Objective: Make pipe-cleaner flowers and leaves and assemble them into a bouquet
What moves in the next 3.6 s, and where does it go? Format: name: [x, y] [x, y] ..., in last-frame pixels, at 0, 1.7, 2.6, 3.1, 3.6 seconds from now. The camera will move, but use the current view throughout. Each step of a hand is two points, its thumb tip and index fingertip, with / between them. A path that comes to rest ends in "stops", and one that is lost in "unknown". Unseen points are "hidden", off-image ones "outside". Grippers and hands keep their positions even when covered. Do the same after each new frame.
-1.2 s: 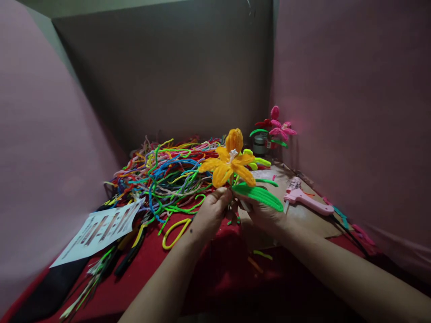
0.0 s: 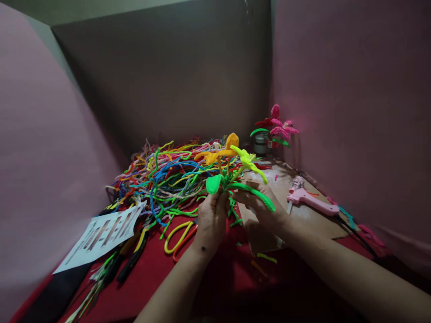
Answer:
orange and yellow pipe-cleaner flower bouquet: [229, 172] [226, 170] [243, 178] [247, 173] [225, 167]

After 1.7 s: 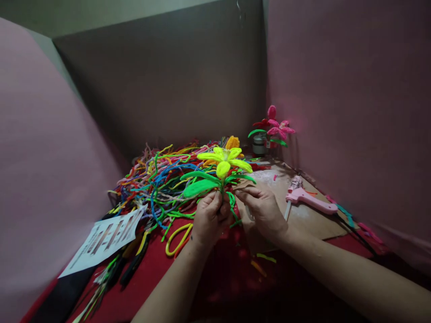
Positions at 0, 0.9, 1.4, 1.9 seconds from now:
orange and yellow pipe-cleaner flower bouquet: [222, 172] [239, 179] [243, 175] [221, 169]

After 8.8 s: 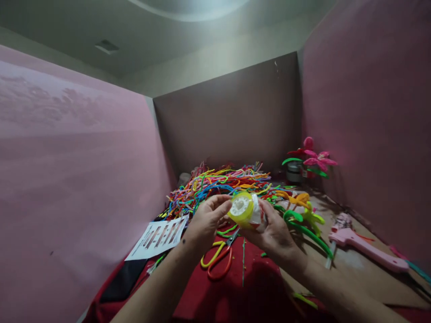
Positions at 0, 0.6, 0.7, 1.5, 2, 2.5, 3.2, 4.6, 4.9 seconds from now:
wrapped pack of yellow tape rolls: [246, 209] [245, 226] [245, 233] [242, 265] [240, 265] [247, 247] [250, 228] [245, 249] [245, 249]
left hand: [235, 203]/[233, 200] [231, 214]/[232, 212] [238, 217]/[241, 204] [252, 240]/[243, 243] [230, 234]/[235, 234] [229, 233]/[223, 247] [258, 322]/outside [238, 254]/[237, 252] [233, 255]/[236, 249]
right hand: [242, 230]/[250, 201] [243, 241]/[248, 214] [244, 247]/[246, 218] [247, 279]/[238, 248] [244, 293]/[235, 231] [247, 265]/[246, 229] [246, 245]/[251, 212] [249, 259]/[241, 231] [250, 253]/[239, 232]

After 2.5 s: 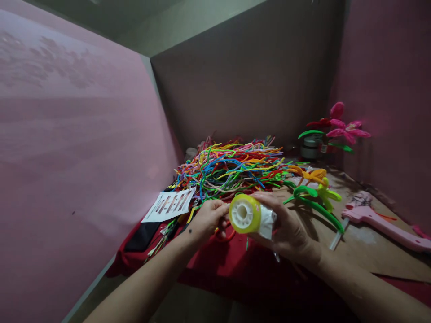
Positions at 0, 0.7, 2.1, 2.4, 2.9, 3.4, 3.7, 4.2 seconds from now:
wrapped pack of yellow tape rolls: [253, 217] [253, 199] [246, 218] [247, 217] [247, 212] [248, 207] [245, 213] [263, 194]
yellow tape roll with white core: hidden hidden hidden hidden hidden hidden [225, 202] [244, 218]
left hand: [233, 204]/[228, 216] [259, 283]/[263, 290] [243, 223]/[242, 221] [237, 224]/[241, 218] [237, 222]/[243, 214] [239, 216]/[245, 209] [214, 202]/[221, 193] [236, 210]/[244, 208]
right hand: [251, 233]/[252, 201] [251, 216]/[259, 185] [253, 228]/[247, 203] [254, 223]/[245, 203] [253, 221]/[245, 201] [254, 215]/[247, 197] [254, 221]/[246, 202] [279, 191]/[270, 184]

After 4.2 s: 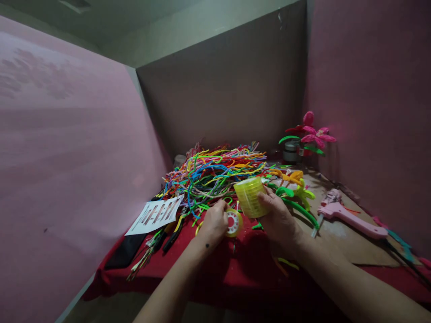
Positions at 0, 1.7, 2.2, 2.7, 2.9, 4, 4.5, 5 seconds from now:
wrapped pack of yellow tape rolls: [252, 197] hidden hidden [182, 160] stops
yellow tape roll with white core: [232, 223] hidden hidden [242, 223] [242, 223] [247, 195] stops
left hand: [224, 215]/[231, 213] [184, 163]/[179, 164] unknown

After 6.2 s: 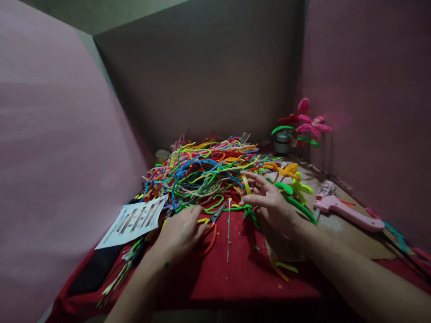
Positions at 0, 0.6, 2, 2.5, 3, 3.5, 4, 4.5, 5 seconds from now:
yellow tape roll with white core: [246, 187] [245, 189] [248, 199] [247, 200] [247, 202] [247, 202] [247, 202] [243, 201] [243, 203]
scissors with red and yellow handles: [209, 230] [191, 232] [224, 261] [226, 256] [226, 253] [226, 254] [226, 254] stops
left hand: [207, 224]/[206, 220] [197, 244]/[202, 231] [242, 263]/[245, 247] [232, 255]/[235, 254] [225, 254]/[229, 242] [226, 254]/[230, 243] [225, 255]/[229, 242] [226, 255]/[231, 244] [220, 258]/[227, 242]
right hand: [243, 199]/[243, 175] [254, 201]/[240, 176] [253, 195]/[235, 194] [251, 194]/[235, 191] [250, 195]/[234, 193] [250, 194]/[235, 195] [248, 196]/[234, 196] [244, 202]/[231, 195] [244, 209]/[230, 197]

